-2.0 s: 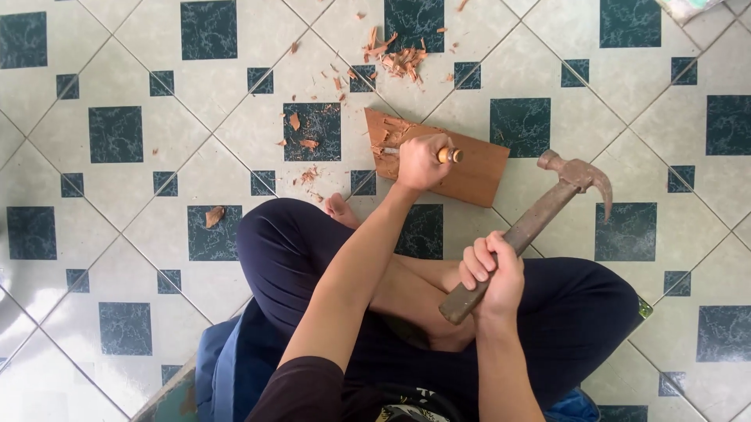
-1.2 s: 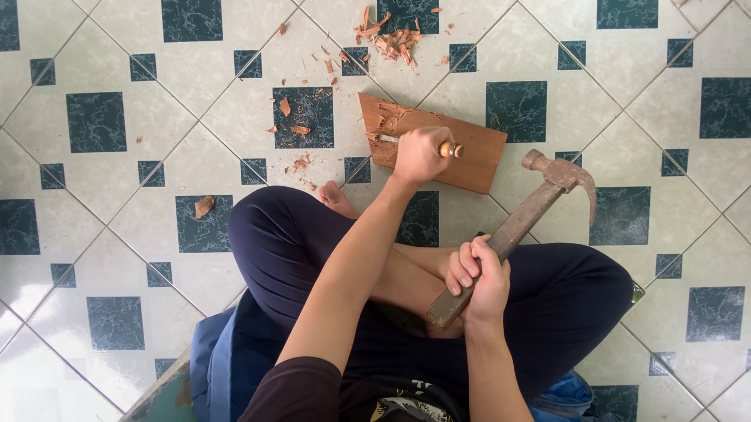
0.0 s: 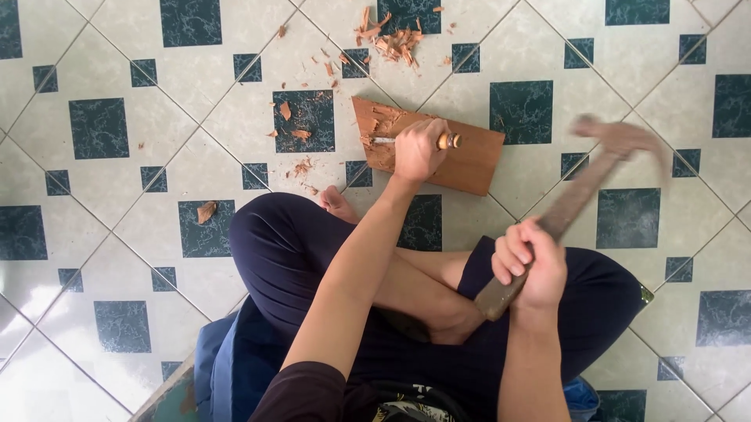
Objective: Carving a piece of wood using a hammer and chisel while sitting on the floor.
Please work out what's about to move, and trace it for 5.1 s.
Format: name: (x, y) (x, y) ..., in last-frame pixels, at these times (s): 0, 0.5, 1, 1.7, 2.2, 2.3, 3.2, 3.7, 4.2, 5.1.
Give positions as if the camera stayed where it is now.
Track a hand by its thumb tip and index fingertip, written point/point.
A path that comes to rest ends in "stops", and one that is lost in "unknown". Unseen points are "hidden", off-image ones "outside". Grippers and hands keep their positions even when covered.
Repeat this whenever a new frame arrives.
claw hammer with wooden handle: (569, 204) (531, 196) (514, 128) (518, 133) (521, 137) stops
chisel with orange wooden handle: (417, 141) (411, 142) (383, 139) (324, 130) (347, 156) (342, 149) (347, 141) (347, 140) (448, 144) (454, 148)
reddish-brown wood block: (429, 145) (429, 145) (442, 156) (440, 150) (436, 150) (435, 152) (437, 149) (438, 140) stops
left hand: (446, 135)/(442, 140) (442, 133)/(436, 136) (407, 126)/(410, 137) (374, 119)/(361, 120) (374, 153)/(366, 144) (362, 147)/(359, 141) (393, 137)/(372, 132) (393, 146)/(369, 128) (498, 144)/(475, 142) (503, 156)/(481, 147)
right hand: (523, 228)/(529, 246) (495, 201)/(499, 219) (488, 143)/(482, 153) (493, 139)/(473, 158) (493, 140)/(471, 160) (493, 140)/(471, 160) (495, 141)/(473, 160) (492, 139)/(470, 159) (494, 140)/(483, 158) (491, 142)/(483, 152)

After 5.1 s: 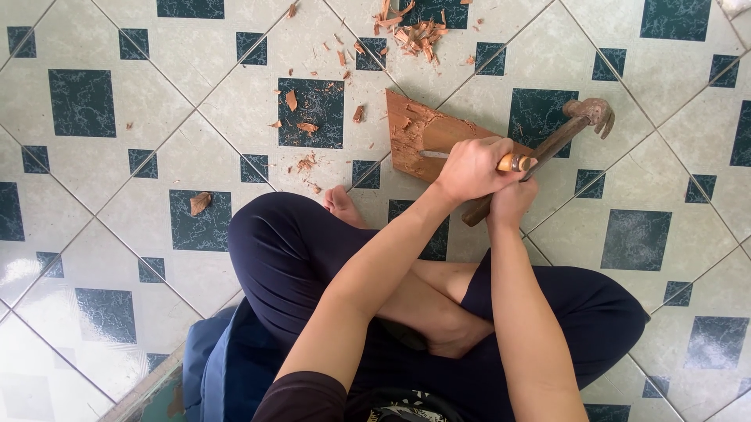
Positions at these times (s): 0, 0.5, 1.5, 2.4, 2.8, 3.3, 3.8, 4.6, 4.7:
claw hammer with wooden handle: (544, 151) (551, 162) (643, 313) (536, 254) (563, 271) (574, 262) (504, 242) (607, 261) (516, 252)
chisel with orange wooden handle: (472, 159) (464, 155) (463, 163) (445, 156) (444, 154) (438, 152) (435, 155) stops
reddish-brown wood block: (454, 145) (456, 163) stops
left hand: (524, 173)/(502, 161) (508, 159)/(491, 160) (498, 172)/(491, 178) (477, 169)/(469, 169) (475, 168)/(465, 165) (470, 165)/(461, 161) (467, 161)/(459, 163) (460, 159)/(448, 156) (456, 162)/(447, 157)
right hand: (510, 154)/(499, 162) (517, 167)/(509, 196) (547, 300)/(552, 316) (486, 266)/(490, 295) (502, 272)/(505, 305) (523, 278)/(528, 309) (475, 267)/(486, 282) (519, 266)/(521, 298) (478, 259)/(485, 286)

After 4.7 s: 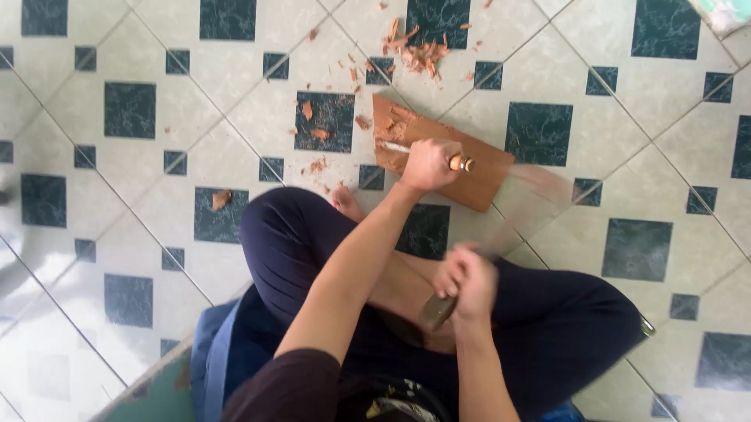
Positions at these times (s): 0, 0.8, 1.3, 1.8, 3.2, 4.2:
claw hammer with wooden handle: (499, 238) (472, 231) (527, 234) (486, 227) (487, 223) (486, 209)
chisel with orange wooden handle: (428, 156) (412, 145) (422, 148) (425, 151) (411, 146) (399, 134)
left hand: (453, 165)/(444, 160) (445, 153)/(437, 153) (452, 157)/(444, 155) (458, 161)/(447, 158) (443, 155)/(435, 150) (430, 136)/(425, 135)
right hand: (463, 244)/(470, 269) (442, 250)/(450, 278) (481, 252)/(486, 269) (455, 244)/(461, 260) (441, 237)/(449, 266) (456, 224)/(461, 251)

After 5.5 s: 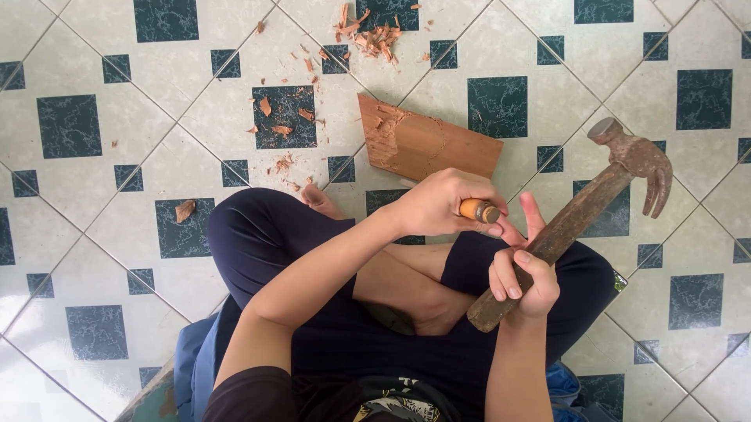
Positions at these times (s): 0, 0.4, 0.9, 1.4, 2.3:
claw hammer with wooden handle: (573, 219) (575, 225) (577, 223) (576, 188) (564, 182)
chisel with orange wooden handle: (446, 205) (451, 203) (433, 189) (338, 117) (368, 149)
left hand: (501, 235)/(504, 215) (506, 218)/(491, 221) (485, 192)/(490, 182) (388, 97)/(369, 106) (400, 188)/(408, 115)
right hand: (520, 257)/(527, 196) (516, 269)/(526, 197) (522, 270)/(531, 195) (543, 202)/(544, 218) (605, 209)/(531, 204)

